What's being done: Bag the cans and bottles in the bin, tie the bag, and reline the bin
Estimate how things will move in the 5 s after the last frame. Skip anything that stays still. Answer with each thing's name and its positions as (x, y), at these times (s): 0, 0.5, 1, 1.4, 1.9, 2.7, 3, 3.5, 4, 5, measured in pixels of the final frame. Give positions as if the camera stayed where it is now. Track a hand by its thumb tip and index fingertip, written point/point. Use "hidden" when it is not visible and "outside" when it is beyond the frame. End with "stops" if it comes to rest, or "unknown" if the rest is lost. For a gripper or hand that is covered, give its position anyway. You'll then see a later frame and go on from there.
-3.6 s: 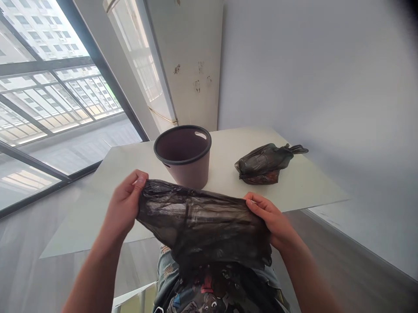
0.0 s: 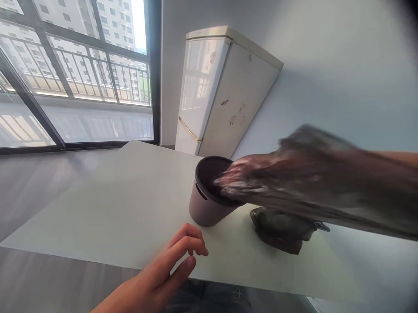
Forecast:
black bin liner: hidden (243, 199) (218, 190) (221, 188) (220, 183) (216, 186) (215, 186) (219, 181) (276, 171) (290, 179)
mauve plastic waste bin: (210, 193) (210, 193) (210, 193) (210, 193) (210, 193) (210, 193) (210, 193) (213, 192) (268, 185) (274, 189)
left hand: (190, 262)/(204, 262) (218, 205)/(227, 183) (180, 178)/(170, 201) (199, 177)/(193, 169) (193, 186)/(196, 184) (189, 198)/(185, 202) (182, 201)/(181, 200) (176, 200)/(174, 202) stops

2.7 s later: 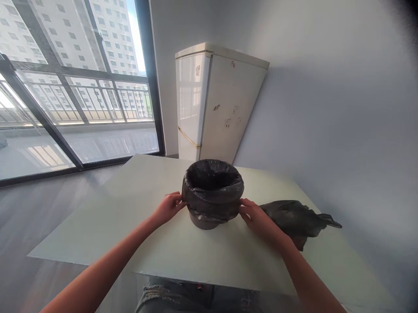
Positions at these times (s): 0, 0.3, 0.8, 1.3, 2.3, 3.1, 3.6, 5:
black bin liner: (213, 189) (211, 189) (211, 183) (272, 168) (288, 175) stops
mauve plastic waste bin: (212, 202) (212, 202) (210, 195) (268, 182) (276, 187) stops
filled black garbage bag: (294, 221) (294, 221) (294, 221) (294, 221) (284, 228) (207, 179) (220, 181) (218, 183)
left hand: (186, 202)/(183, 207) (182, 206)/(181, 205) (177, 205)/(175, 208) (177, 205)/(174, 209) (178, 205)/(173, 209) (203, 196)/(199, 198) (212, 196)/(207, 195) (202, 184)/(203, 190)
right hand: (243, 211)/(236, 218) (245, 213)/(244, 198) (225, 195)/(218, 191) (278, 177)/(273, 169) (302, 241)/(300, 232) (212, 199)/(213, 202) (208, 208)/(205, 206) (219, 198)/(222, 201)

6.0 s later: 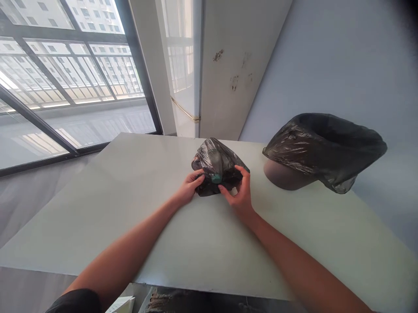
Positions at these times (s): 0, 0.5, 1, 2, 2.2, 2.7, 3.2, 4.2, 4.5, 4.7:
filled black garbage bag: (217, 167) (214, 169) (213, 169) (218, 169) (220, 170) (217, 170) (218, 171) (215, 173) (215, 174) (218, 176)
left hand: (206, 175)/(211, 176) (196, 166)/(200, 170) (193, 164)/(200, 170) (201, 186)/(204, 174) (201, 186)/(204, 173) (199, 187)/(204, 166) (200, 192)/(204, 167) (204, 193)/(207, 162) stops
right hand: (221, 185)/(235, 167) (224, 184)/(229, 177) (235, 180)/(238, 182) (227, 186)/(221, 169) (226, 184)/(223, 168) (237, 179)/(235, 167) (227, 181)/(232, 168) (233, 177)/(235, 177) (235, 174)/(240, 172) (245, 174)/(254, 170)

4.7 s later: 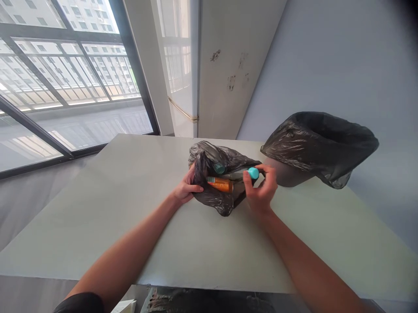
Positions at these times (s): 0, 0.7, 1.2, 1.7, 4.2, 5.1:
filled black garbage bag: (219, 175) (220, 187) (219, 183) (217, 182) (211, 186) (203, 181)
clear bottle with teal cap: (240, 176) (237, 178) (253, 180) (246, 173) (120, 151) (114, 148)
left hand: (205, 191)/(205, 160) (206, 193)/(208, 167) (206, 193)/(209, 167) (206, 193)/(210, 167) (204, 197)/(214, 164) (203, 191)/(208, 164)
right hand: (245, 172)/(255, 168) (240, 178)/(250, 167) (267, 178)/(265, 167) (237, 176)/(248, 165) (106, 159)/(123, 149) (185, 169)/(182, 179)

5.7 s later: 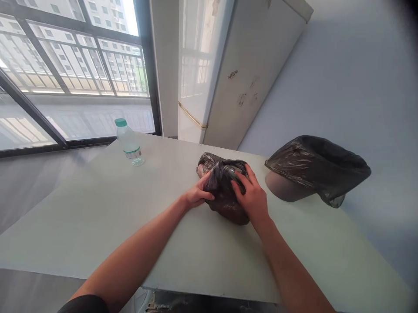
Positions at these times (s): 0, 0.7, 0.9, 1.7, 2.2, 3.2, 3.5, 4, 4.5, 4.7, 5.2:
filled black garbage bag: (225, 187) (228, 187) (227, 189) (231, 193) (228, 192) (225, 191) (228, 191) (231, 195) stops
clear bottle with teal cap: hidden (239, 180) (238, 181) (262, 187) (255, 181) (254, 179) (266, 178) (211, 179) (124, 180) (78, 183) (87, 180)
right hand: (234, 182)/(234, 172) (240, 183)/(240, 180) (239, 184)/(240, 180) (282, 181)/(279, 174) (243, 181)/(256, 173) (239, 182)/(249, 176) (247, 179)/(255, 176) unknown

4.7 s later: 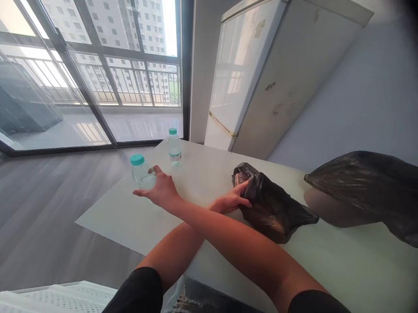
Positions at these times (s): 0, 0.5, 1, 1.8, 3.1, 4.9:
orange drink can: hidden hidden hidden hidden (277, 204) (208, 163)
right hand: (132, 195)/(149, 176) (136, 195)/(152, 173) (232, 213)/(232, 213) (278, 207)/(273, 205) (279, 217)/(275, 196) (203, 165)/(211, 158)

